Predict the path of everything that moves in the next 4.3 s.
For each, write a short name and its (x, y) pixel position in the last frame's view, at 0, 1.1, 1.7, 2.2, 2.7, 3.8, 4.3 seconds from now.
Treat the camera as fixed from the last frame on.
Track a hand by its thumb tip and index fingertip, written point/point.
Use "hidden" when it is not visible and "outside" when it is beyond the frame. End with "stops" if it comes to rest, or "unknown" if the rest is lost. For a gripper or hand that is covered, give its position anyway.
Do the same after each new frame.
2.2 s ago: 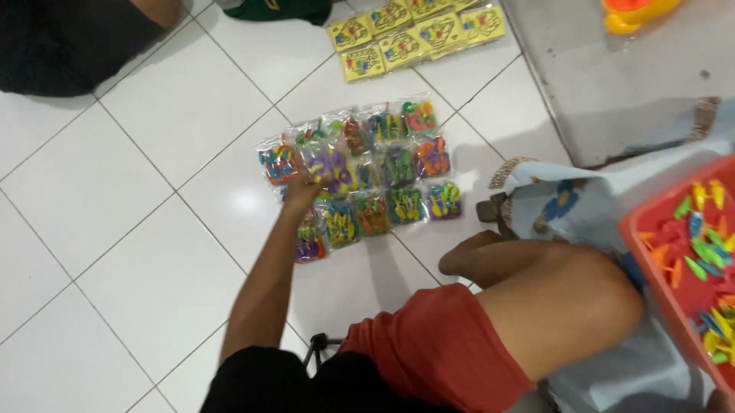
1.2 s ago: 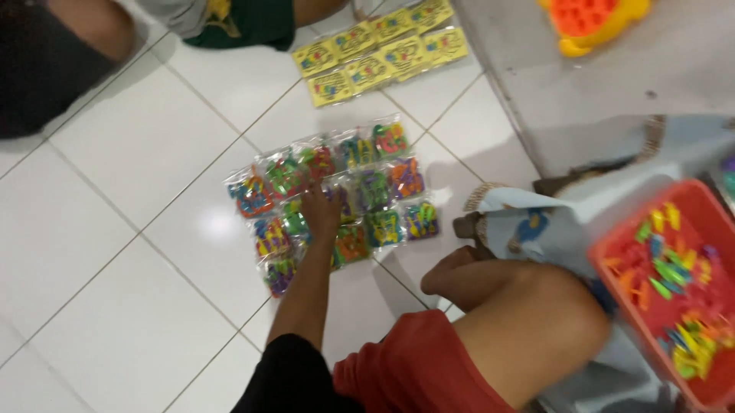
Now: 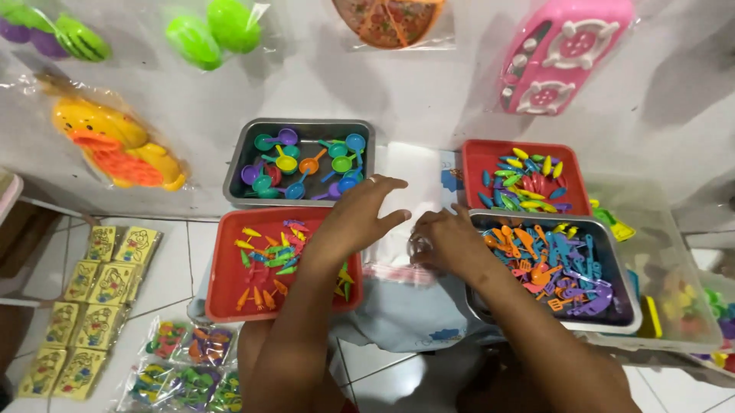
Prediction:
clear plastic bag: hidden (398, 240) (434, 239) (444, 227) (460, 224) (472, 238) (434, 227)
left hand: (403, 215)/(405, 187) (373, 223)/(399, 198) (412, 236)/(423, 216) (435, 217)/(442, 210) (466, 236)/(458, 184) (456, 266)/(458, 229) (415, 207)/(423, 203)
right hand: (418, 264)/(418, 242) (419, 268)/(415, 255) (480, 221)/(457, 209) (464, 224)/(469, 193) (457, 265)/(459, 190) (489, 218)/(484, 210) (450, 231)/(447, 221)

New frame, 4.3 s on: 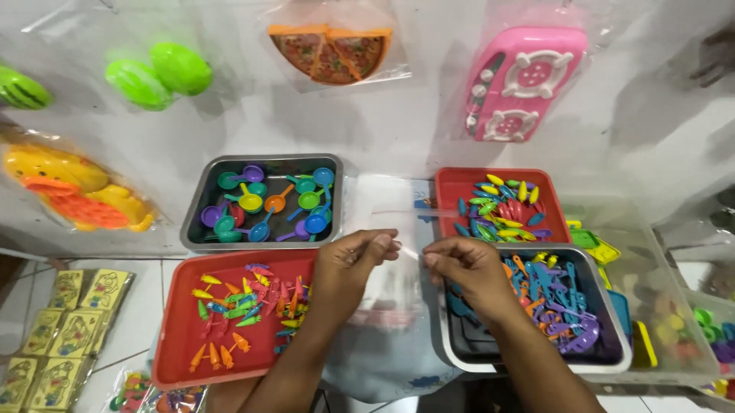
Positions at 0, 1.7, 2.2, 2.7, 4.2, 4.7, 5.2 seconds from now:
clear plastic bag: (411, 258) (341, 215) (389, 215) (400, 233) (424, 257) (417, 265) (407, 273)
yellow toy stove with blue burners: hidden (588, 220) (552, 180) (475, 202) (456, 211) (444, 218) (436, 229)
left hand: (389, 240)/(397, 235) (306, 221)/(310, 226) (376, 199)/(384, 200) (393, 220)/(402, 211) (419, 248)/(419, 232) (417, 243)/(418, 229) (414, 240)/(416, 229)
right hand: (429, 261)/(427, 250) (602, 229)/(604, 230) (563, 200)/(581, 162) (489, 200)/(490, 188) (462, 227)/(483, 192) (453, 229)/(467, 192) (445, 240)/(453, 202)

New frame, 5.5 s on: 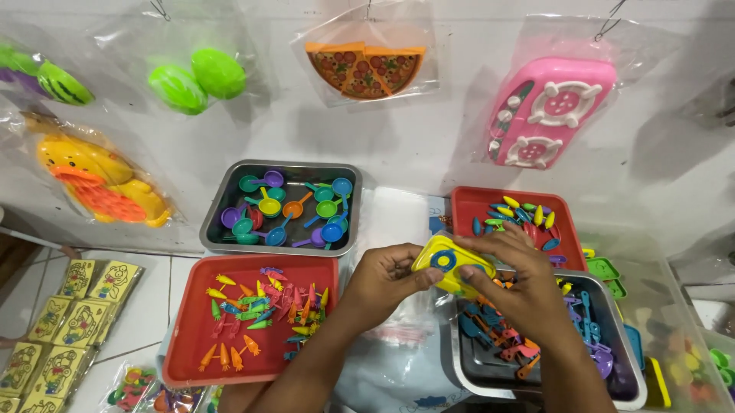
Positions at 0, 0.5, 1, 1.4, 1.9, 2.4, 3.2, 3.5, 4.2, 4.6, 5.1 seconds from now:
clear plastic bag: (442, 281) (448, 256) (436, 262) (436, 265) (443, 264) (438, 257) (439, 249) (436, 249) (444, 255) (452, 247) (451, 247)
yellow toy stove with blue burners: (454, 267) (444, 257) (437, 255) (438, 263) (446, 264) (436, 272) (437, 269) (433, 274) (437, 272) (444, 280) (444, 277)
left hand: (435, 277)/(440, 263) (419, 256)/(427, 243) (409, 243)/(419, 231) (410, 243)/(423, 234) (424, 267)/(429, 250) (422, 254)/(428, 248) (430, 264)/(432, 247) (424, 262)/(427, 253) (425, 274)/(427, 244) (428, 272)/(433, 256) (428, 264)/(434, 250)
right hand: (461, 279)/(457, 242) (473, 273)/(498, 196) (456, 257)/(455, 231) (466, 252)/(463, 244) (470, 251)/(469, 242) (446, 272)/(452, 257) (458, 260)/(459, 254) (453, 265)/(455, 263) (454, 269)/(458, 267) (458, 261)/(466, 267) (465, 252)/(463, 256)

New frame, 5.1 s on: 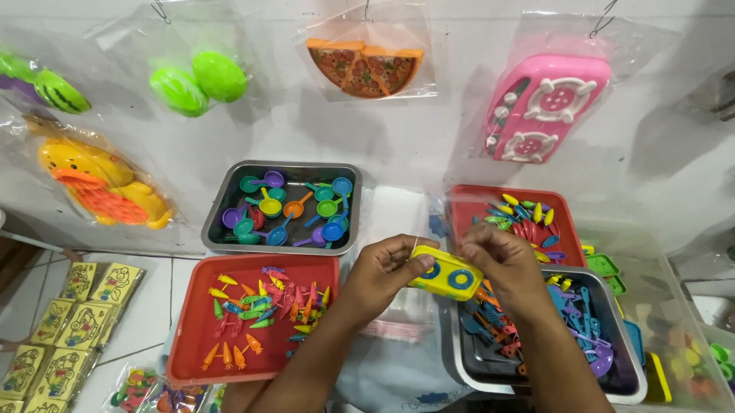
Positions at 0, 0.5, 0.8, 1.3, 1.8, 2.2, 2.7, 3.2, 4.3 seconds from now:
clear plastic bag: (450, 243) (443, 244) (442, 239) (445, 239) (441, 250) (481, 221) (467, 232) (463, 233) (451, 210)
yellow toy stove with blue burners: (444, 273) (434, 274) (437, 271) (433, 281) (435, 291) (451, 274) (434, 277) (432, 275) (443, 269)
left hand: (428, 260)/(434, 247) (423, 258)/(430, 246) (423, 256)/(429, 244) (424, 256)/(425, 239) (425, 258)/(427, 248) (434, 277)/(436, 257) (429, 262)/(432, 244) (429, 256)/(432, 236) (426, 256)/(425, 242)
right hand: (465, 248)/(463, 252) (447, 265)/(451, 261) (444, 274)/(445, 256) (447, 270)/(445, 260) (447, 280)/(450, 272) (481, 243)/(477, 233) (467, 261)/(465, 267) (463, 262)/(462, 265) (458, 259)/(457, 255)

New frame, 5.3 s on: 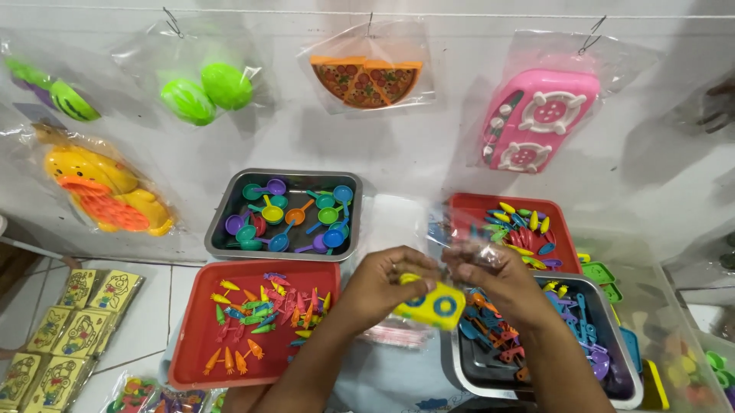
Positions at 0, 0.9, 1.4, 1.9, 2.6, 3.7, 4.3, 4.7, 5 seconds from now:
clear plastic bag: (450, 264) (452, 256) (441, 263) (458, 244) (430, 275) (407, 258) (409, 260) (408, 261) (403, 266)
yellow toy stove with blue burners: (430, 302) (426, 299) (420, 294) (431, 280) (429, 315) (410, 300) (409, 298) stops
left hand: (430, 290)/(433, 266) (484, 399)/(479, 378) unknown
right hand: (461, 271)/(452, 257) (509, 240)/(502, 224) (497, 226)/(489, 211) (505, 220)/(497, 202) (476, 265)/(473, 229) (544, 288)/(541, 284) (536, 316)/(545, 298) (537, 314)/(531, 299) (546, 295)/(541, 285)

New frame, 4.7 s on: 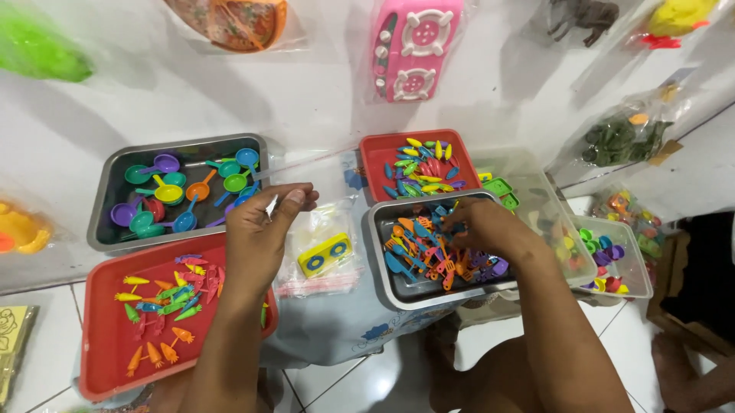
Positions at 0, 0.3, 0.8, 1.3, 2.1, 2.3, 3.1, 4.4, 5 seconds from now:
clear plastic bag: (318, 218) (315, 225) (313, 230) (330, 230) (335, 239) (330, 240) (333, 239) (347, 219) (353, 224)
yellow toy stove with blue burners: (325, 255) (322, 258) (314, 265) (323, 267) (326, 267) (324, 268) (336, 276) (336, 260) (341, 267)
blue toy utensil set: hidden (464, 224) (433, 196) (374, 184) (352, 211) (341, 215) (334, 216) (354, 200) (357, 209)
left hand: (300, 196)/(308, 186) (301, 197)/(308, 185) (304, 200)/(313, 184) (336, 215)/(338, 200) (344, 216)/(344, 197) (337, 214)/(338, 198) (312, 204)/(317, 187) (340, 227)/(348, 227) (344, 225)/(355, 232)
right hand: (457, 245)/(450, 234) (460, 226)/(455, 218) (462, 195)/(456, 186) (411, 181)/(416, 172) (363, 209)/(362, 199) (354, 214)/(350, 194) (361, 215)/(356, 202) (392, 169)/(383, 163) (370, 196)/(373, 183)

